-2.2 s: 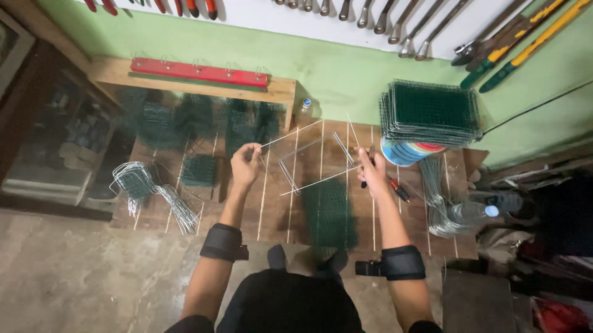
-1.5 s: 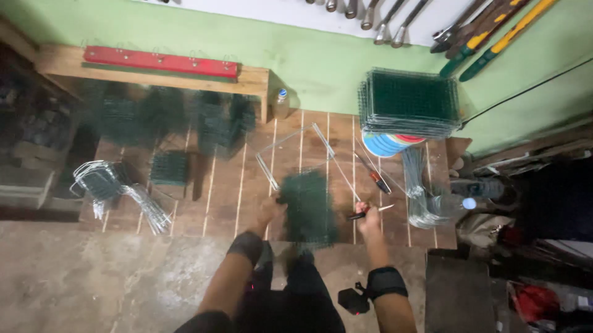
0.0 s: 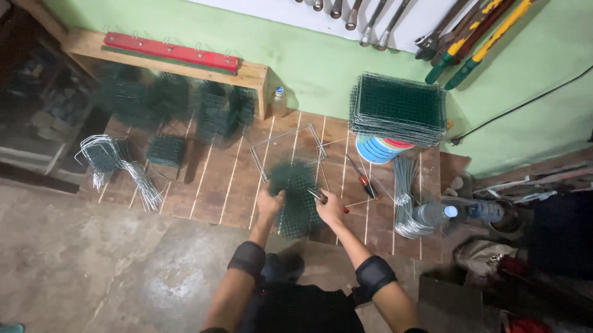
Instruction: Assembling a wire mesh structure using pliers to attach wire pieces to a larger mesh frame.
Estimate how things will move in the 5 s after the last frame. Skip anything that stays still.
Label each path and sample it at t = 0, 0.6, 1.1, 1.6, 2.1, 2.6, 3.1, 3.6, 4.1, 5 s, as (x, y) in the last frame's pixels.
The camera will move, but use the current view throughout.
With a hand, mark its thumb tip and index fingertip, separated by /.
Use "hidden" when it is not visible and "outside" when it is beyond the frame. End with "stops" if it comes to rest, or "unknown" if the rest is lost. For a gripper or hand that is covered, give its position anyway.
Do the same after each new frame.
rectangular silver wire frame: (348, 176) (348, 176) (348, 176) (348, 176) (348, 176) (348, 176) (343, 182) (336, 183) (332, 167) (302, 151)
green wire mesh sheet: (296, 198) (297, 197) (297, 195) (293, 190) (297, 100) (274, 104) (232, 93) (227, 105) (220, 118) (245, 153)
red-handled long-nose pliers: (322, 198) (321, 198) (317, 199) (324, 188) (308, 163) (275, 165) (336, 222) (349, 223) (353, 197) (348, 171)
left hand: (283, 191)/(268, 179) (287, 188)/(272, 178) (293, 188)/(273, 175) (269, 174)/(262, 161) (231, 150)/(230, 133) (228, 140)/(227, 130) (190, 131)/(186, 123) (199, 147)/(188, 135) (208, 153)/(198, 141) (205, 170)/(178, 155)
right hand: (316, 198)/(321, 188) (316, 198)/(323, 191) (317, 198)/(322, 187) (315, 187)/(319, 189) (305, 151)/(300, 149) (267, 148)/(264, 145) (335, 203)/(333, 205) (350, 208)/(349, 211) (347, 190)/(347, 193) (346, 170)/(345, 155)

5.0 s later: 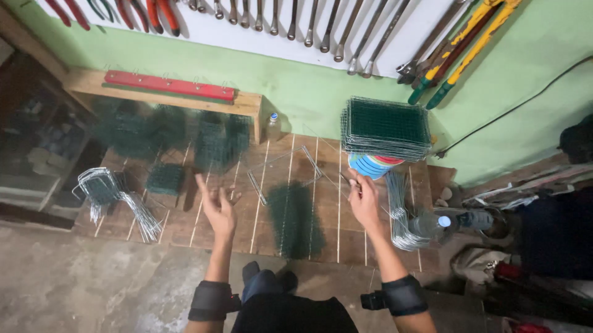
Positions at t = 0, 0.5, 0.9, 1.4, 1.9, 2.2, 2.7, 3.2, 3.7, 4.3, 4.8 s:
rectangular silver wire frame: (310, 168) (312, 158) (305, 148) (278, 129) (272, 115) (287, 101) (284, 111) (271, 118) (253, 115) (253, 118) (255, 130)
green wire mesh sheet: (257, 173) (304, 167) (302, 149) (272, 122) (272, 100) (286, 97) (283, 106) (270, 111) (253, 110) (252, 114) (255, 127)
red-handled long-nose pliers: (354, 184) (357, 189) (362, 186) (378, 147) (337, 170) (359, 164) (338, 178) (326, 177) (317, 175) (313, 176) (318, 177)
left hand: (220, 191)/(194, 179) (267, 186)/(262, 171) (270, 171)/(262, 159) (243, 154)/(229, 136) (228, 132)/(217, 111) (246, 137)/(241, 114) (251, 150)/(238, 124) (237, 155)/(211, 124) (215, 148)/(181, 122) (222, 154)/(193, 124) (201, 142)/(196, 130)
right hand: (351, 183)/(349, 170) (361, 174)/(358, 158) (356, 160)/(359, 144) (364, 136)/(374, 125) (316, 159)/(323, 149) (337, 154)/(363, 135) (343, 158)/(356, 143) (326, 158)/(342, 140) (311, 159)/(328, 136) (311, 160)/(325, 141) (313, 163)/(317, 147)

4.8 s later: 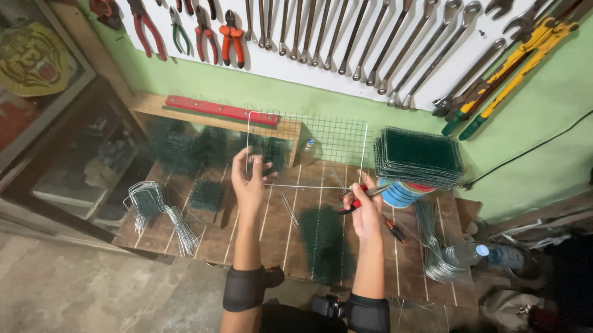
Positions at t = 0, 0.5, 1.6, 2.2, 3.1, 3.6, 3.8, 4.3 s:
rectangular silver wire frame: (306, 151) (305, 153) (310, 155) (308, 154) (319, 144) (325, 142) (332, 142) (333, 145)
green wire mesh sheet: (307, 148) (306, 151) (311, 154) (310, 153) (321, 140) (328, 138) (334, 139) (335, 142)
red-handled long-nose pliers: (359, 198) (359, 200) (362, 203) (361, 206) (365, 203) (373, 201) (382, 201) (386, 200)
left hand: (260, 158)/(255, 148) (260, 163)/(247, 153) (260, 162)/(256, 148) (243, 157)/(243, 157) (297, 171)/(299, 157) (319, 176)/(315, 154) (326, 177)/(322, 156) (335, 181)/(323, 159)
right hand: (356, 184)/(359, 170) (355, 187)/(360, 171) (360, 189)/(363, 173) (355, 194)/(361, 176) (360, 189)/(370, 172) (368, 189)/(377, 172) (376, 187)/(384, 171) (368, 199)/(403, 168)

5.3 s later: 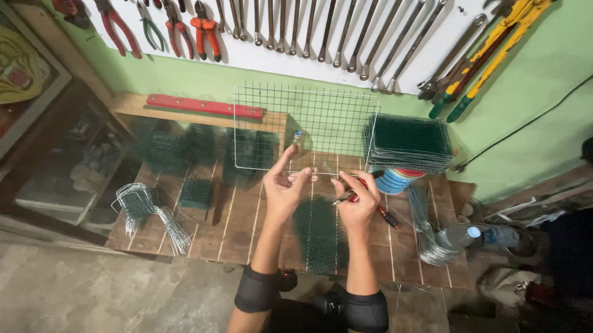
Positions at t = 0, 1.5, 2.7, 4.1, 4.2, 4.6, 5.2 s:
right hand: (333, 182)/(343, 172) (335, 182)/(349, 185) (347, 179)/(349, 185) (343, 181)/(354, 179) (342, 181)/(354, 177) (338, 180)/(350, 177) (336, 182)/(341, 178)

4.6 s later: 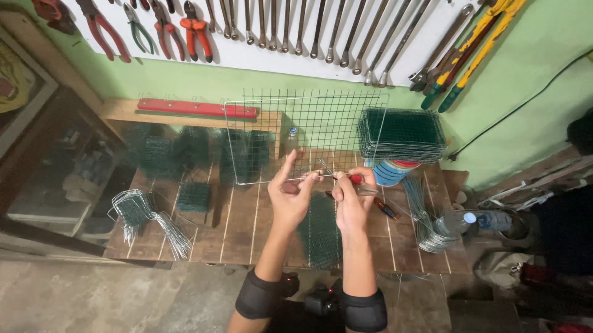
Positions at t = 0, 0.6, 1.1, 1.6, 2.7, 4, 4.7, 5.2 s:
rectangular silver wire frame: (306, 138) (299, 133) (301, 132) (308, 130) (319, 145) (299, 131) (307, 133) (313, 137)
green wire mesh sheet: (308, 132) (300, 128) (303, 128) (309, 128) (319, 141) (300, 128) (308, 129) (314, 134)
red-handled long-nose pliers: (356, 184) (354, 187) (356, 188) (364, 191) (359, 195) (338, 188) (335, 198) (335, 200)
left hand: (312, 175)/(296, 150) (305, 172)/(283, 145) (309, 171)/(287, 145) (310, 173)/(286, 145) (317, 181)/(301, 157) (307, 168)/(262, 149) (316, 169)/(264, 147) (321, 174)/(271, 156)
right hand: (339, 175)/(351, 171) (338, 176)/(342, 172) (341, 178)/(346, 177) (340, 182)/(359, 178) (345, 177)/(359, 192) (335, 190)/(328, 196) (343, 185)/(330, 194) (345, 184)/(330, 196)

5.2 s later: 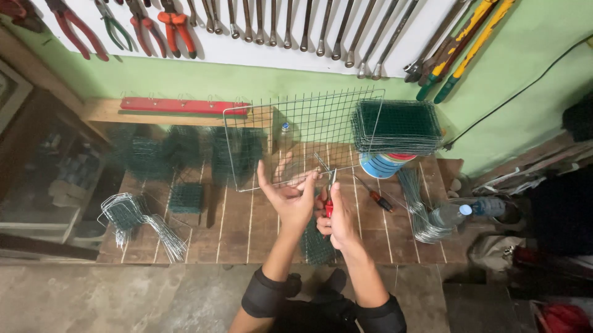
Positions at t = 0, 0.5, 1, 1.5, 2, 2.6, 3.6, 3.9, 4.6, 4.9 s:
rectangular silver wire frame: (304, 137) (290, 131) (313, 132) (318, 146) (318, 145) (305, 134) (299, 130) (299, 130) (299, 132) (302, 133)
green wire mesh sheet: (305, 134) (291, 128) (314, 129) (318, 142) (318, 141) (306, 131) (300, 127) (300, 127) (300, 130) (303, 131)
red-handled long-nose pliers: (330, 201) (347, 204) (366, 189) (378, 190) (378, 190) (364, 192) (341, 188) stops
left hand: (313, 177)/(261, 160) (299, 171)/(245, 150) (312, 174)/(263, 143) (277, 179)/(276, 154) (282, 185)/(278, 147) (273, 177)/(264, 142) (269, 177)/(255, 143) (268, 177)/(253, 143) (269, 177)/(256, 145) (269, 177)/(258, 148)
right hand: (339, 184)/(324, 197) (327, 198)/(330, 201) (371, 172)/(365, 166) (382, 172)/(374, 168) (378, 173)/(373, 168) (375, 182)/(372, 165) (342, 179)/(328, 180) (342, 176)/(328, 183) (340, 173)/(328, 184) (340, 172)/(332, 187)

